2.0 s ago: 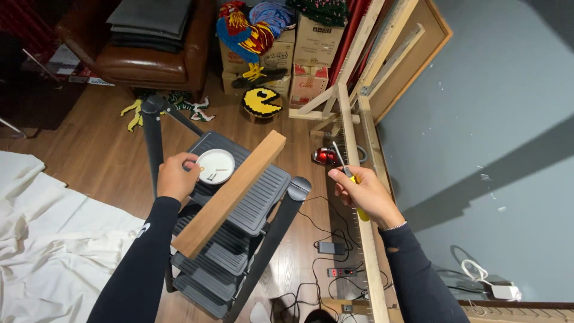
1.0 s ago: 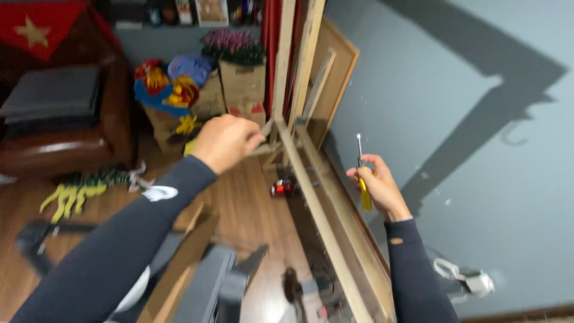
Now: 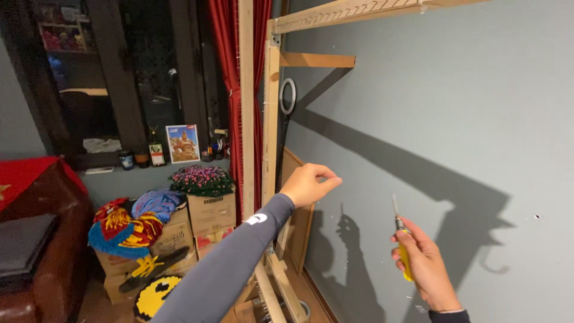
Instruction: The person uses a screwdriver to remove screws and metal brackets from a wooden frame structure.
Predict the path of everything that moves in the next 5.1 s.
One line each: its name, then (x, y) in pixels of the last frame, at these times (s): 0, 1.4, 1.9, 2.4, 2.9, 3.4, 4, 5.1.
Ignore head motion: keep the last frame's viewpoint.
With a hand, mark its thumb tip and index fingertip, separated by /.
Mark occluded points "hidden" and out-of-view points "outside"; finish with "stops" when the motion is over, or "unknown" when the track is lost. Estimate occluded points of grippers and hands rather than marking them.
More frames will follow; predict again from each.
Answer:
yellow-handled screwdriver: (402, 240) (287, 58) (287, 61) (290, 64) (306, 64) (320, 58) (317, 35) (295, 32)
left hand: (338, 182)/(333, 181) (264, 73)/(263, 71) (266, 71)/(268, 69) (266, 58)/(275, 60) (258, 51)/(281, 59) (260, 46)/(286, 57) (260, 46)/(285, 55) (286, 49)/(293, 46)
right hand: (401, 234)/(395, 220) (280, 58)/(276, 46) (281, 62)/(278, 54) (284, 66)/(278, 58) (302, 65)/(300, 58) (320, 60)/(326, 60) (320, 33)/(320, 32) (292, 25)/(300, 13)

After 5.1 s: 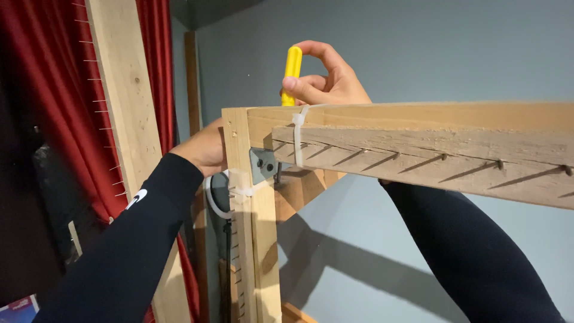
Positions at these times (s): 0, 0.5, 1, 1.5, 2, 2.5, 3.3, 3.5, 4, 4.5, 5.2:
yellow-handled screwdriver: (289, 97) (287, 96) (285, 95) (278, 96) (282, 94) (285, 76) (280, 95) (284, 97) (280, 94) stops
left hand: (258, 133)/(265, 123) (264, 143)/(274, 129) (262, 146)/(272, 133) (262, 145)/(270, 134) (263, 151)/(270, 141) (266, 142)/(272, 138) (266, 151)/(273, 141) (265, 147)/(270, 139) (267, 152)/(276, 140) (272, 147)/(280, 138) (267, 146)/(275, 136)
right hand: (287, 82)/(295, 50) (282, 82)/(292, 50) (278, 81)/(291, 46) (265, 70)/(270, 46) (271, 36)/(269, 51) (273, 31)/(286, 61) (274, 35)/(271, 54) (271, 46)/(274, 52) (266, 55)/(268, 46) (273, 53)/(260, 45) (266, 62)/(267, 42)

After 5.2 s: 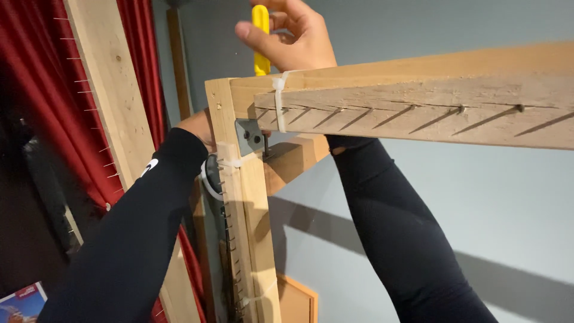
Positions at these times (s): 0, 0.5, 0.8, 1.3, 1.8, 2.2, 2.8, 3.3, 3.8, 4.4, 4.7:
yellow-handled screwdriver: (262, 66) (259, 58) (263, 94) (249, 59) (230, 51) (227, 61) outside (257, 7) (259, 7) (258, 11) (255, 13)
left hand: (256, 124)/(265, 114) (251, 124)/(263, 123) (243, 127)/(266, 139) (231, 156)/(251, 149) (211, 181)/(227, 178) (225, 182)/(241, 176) (218, 168)/(228, 162) (232, 166)/(235, 151) (237, 118)/(258, 128) (229, 125)/(238, 130) (232, 123)/(244, 128)
right hand: (244, 31)/(245, 9) (251, 19)/outside (248, 15)/outside (291, 97)/(287, 80) (300, 71)/(298, 50) (269, 0)/outside outside outside outside outside outside

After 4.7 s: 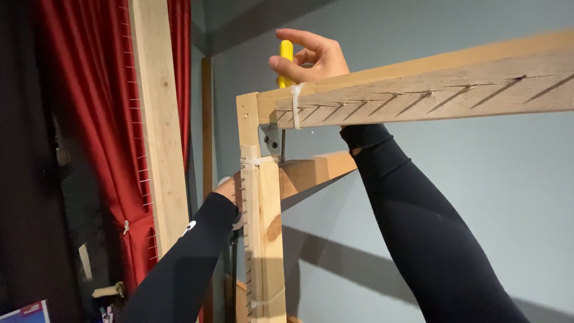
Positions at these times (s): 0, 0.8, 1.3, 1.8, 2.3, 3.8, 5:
yellow-handled screwdriver: (285, 81) (289, 78) (289, 79) (290, 78) (291, 78) (299, 79) (298, 79)
left hand: (252, 168)/(262, 173) (264, 167)/(273, 173) (265, 164)/(279, 165) (265, 166)/(277, 169) (269, 161)/(285, 171) (271, 161)/(287, 168) (275, 160)/(289, 170)
right hand: (273, 67)/(279, 37) (284, 51)/(286, 32) (281, 53)/(284, 29) (275, 53)/(278, 30) (287, 37)/(278, 26) (290, 55)/(294, 26) (287, 56)/(290, 33)

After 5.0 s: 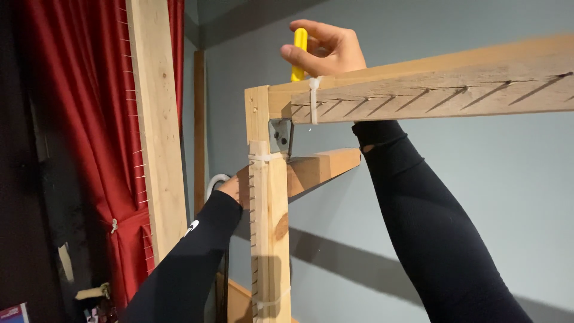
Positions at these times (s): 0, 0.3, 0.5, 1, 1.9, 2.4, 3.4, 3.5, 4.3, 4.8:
right hand: (286, 50)/(290, 27) (300, 45)/(296, 16) (302, 43)/(296, 21) (303, 41)/(297, 20) (305, 35)/(298, 20) (300, 36)/(295, 15) (306, 36)/(306, 21) (307, 35)/(302, 19) (305, 28)/(292, 19) (287, 34)/(288, 25)

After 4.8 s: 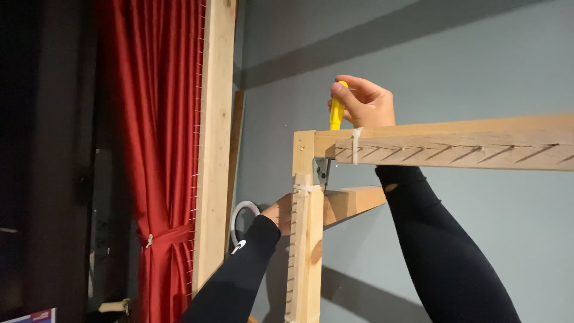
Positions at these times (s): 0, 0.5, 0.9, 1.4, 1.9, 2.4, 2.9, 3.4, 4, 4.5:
yellow-handled screwdriver: (335, 123) (333, 122) (338, 122) (338, 124) (343, 121) (341, 120) (354, 116) (382, 192) (370, 192) (364, 190)
right hand: (335, 85)/(336, 77) (327, 87)/(328, 77) (338, 87)/(334, 79) (341, 89)/(336, 81) (345, 92)/(339, 80) (331, 101)/(336, 73) (369, 83)/(358, 67) (336, 169)/(337, 185) (330, 182)/(332, 182) (330, 184)/(328, 172)

